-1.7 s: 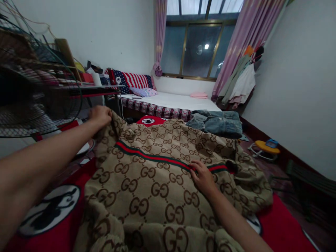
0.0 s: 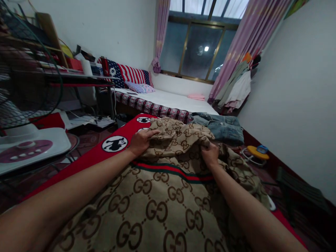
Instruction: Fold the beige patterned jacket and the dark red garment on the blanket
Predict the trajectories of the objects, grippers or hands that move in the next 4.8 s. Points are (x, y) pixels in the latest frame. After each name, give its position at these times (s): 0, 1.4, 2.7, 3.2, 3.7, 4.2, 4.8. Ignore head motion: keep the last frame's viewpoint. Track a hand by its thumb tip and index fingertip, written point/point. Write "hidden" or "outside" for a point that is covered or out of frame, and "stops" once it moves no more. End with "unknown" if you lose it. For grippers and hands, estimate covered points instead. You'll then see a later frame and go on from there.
beige patterned jacket: (168, 185) (173, 180) (180, 167) (183, 163) (184, 166) (180, 161) (184, 164)
left hand: (149, 139)/(157, 132) (80, 205)/(95, 176) (164, 173)/(155, 176) (181, 184)/(168, 193) (174, 151)/(173, 145) (167, 152)/(163, 142) (168, 152)/(164, 141)
right hand: (201, 145)/(200, 145) outside/(143, 242) (166, 142)/(163, 138) (191, 136)/(189, 131) (190, 140)/(188, 135) (172, 128)/(172, 117) (179, 129)/(177, 127)

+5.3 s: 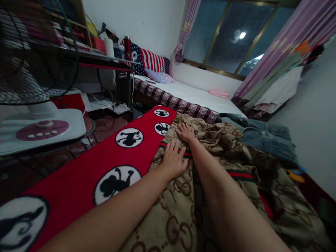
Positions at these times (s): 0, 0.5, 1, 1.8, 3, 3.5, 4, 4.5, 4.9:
beige patterned jacket: (207, 175) (205, 196) (219, 205) (220, 202) (214, 190) (219, 185) (221, 196) (220, 200) (213, 192)
left hand: (189, 160)/(185, 147) (187, 159)/(184, 146) (184, 154)/(177, 144) (189, 161)/(186, 149) (189, 161)/(185, 150) (165, 133)/(172, 135) (176, 138)/(175, 138) (167, 145)/(172, 139) (169, 140)/(171, 140)
right hand: (177, 131)/(178, 126) (189, 168)/(190, 153) outside/(156, 239) outside (274, 112)/(279, 115) outside/(218, 221) outside outside (167, 195)/(166, 175)

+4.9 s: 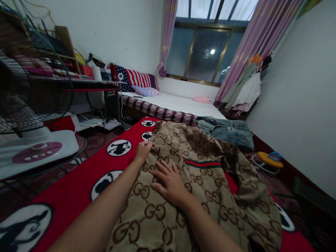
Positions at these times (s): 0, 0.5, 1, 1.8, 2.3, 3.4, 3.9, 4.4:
beige patterned jacket: (189, 178) (191, 178) (193, 174) (190, 178) (187, 180) (193, 184) (186, 188) (181, 191)
left hand: (152, 144)/(155, 144) (167, 128)/(165, 126) unknown
right hand: (151, 186)/(150, 172) (151, 188)/(147, 177) (163, 173)/(161, 171) (157, 176)/(162, 160) (159, 175)/(162, 162) (161, 178)/(155, 177) (237, 199)/(244, 192) (257, 100)/(239, 100)

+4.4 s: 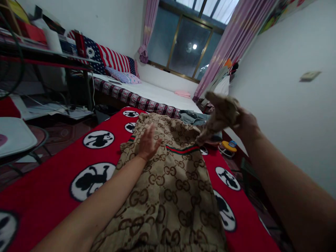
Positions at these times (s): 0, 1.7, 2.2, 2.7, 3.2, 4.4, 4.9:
beige patterned jacket: (168, 175) (159, 173) (145, 165) (153, 153) (158, 153) (143, 167) (142, 165)
left hand: (160, 138)/(154, 125) (145, 120)/(151, 116) (165, 137)/(169, 131) (164, 127)/(161, 125) (168, 124)/(166, 123) (129, 151)/(126, 146) (135, 146)/(134, 146)
right hand: (231, 99)/(218, 97) (196, 187)/(195, 169) (144, 182)/(143, 164) (143, 183)/(142, 166) (142, 186)/(141, 167) (161, 169)/(155, 167) (157, 172)/(151, 170)

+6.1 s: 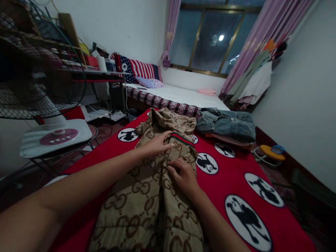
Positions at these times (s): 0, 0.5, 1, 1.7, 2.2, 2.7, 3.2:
beige patterned jacket: (160, 165) (160, 165) (166, 163) (165, 158) (161, 156) (161, 152) (169, 160)
left hand: (174, 145)/(172, 134) (173, 134)/(180, 125) (187, 148)/(188, 136) (166, 131)/(167, 126) (149, 115)/(153, 114) unknown
right hand: (169, 167)/(167, 165) (176, 172)/(166, 171) (151, 192)/(144, 179) (174, 158)/(175, 153) (175, 159)/(174, 153) (175, 160)/(174, 154) (204, 150)/(194, 147)

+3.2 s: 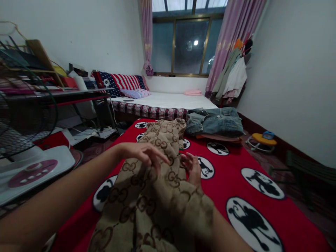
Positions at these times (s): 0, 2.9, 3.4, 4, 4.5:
beige patterned jacket: (155, 178) (151, 175) (152, 178) (148, 180) (151, 185)
left hand: (152, 163)/(164, 157) (148, 145)/(148, 144) (159, 184)/(165, 169) (105, 196)/(124, 192) (125, 196)/(137, 186)
right hand: (195, 156)/(185, 154) (162, 216)/(155, 209) (166, 212)/(152, 204) (193, 205)/(175, 200) (173, 178)/(171, 168)

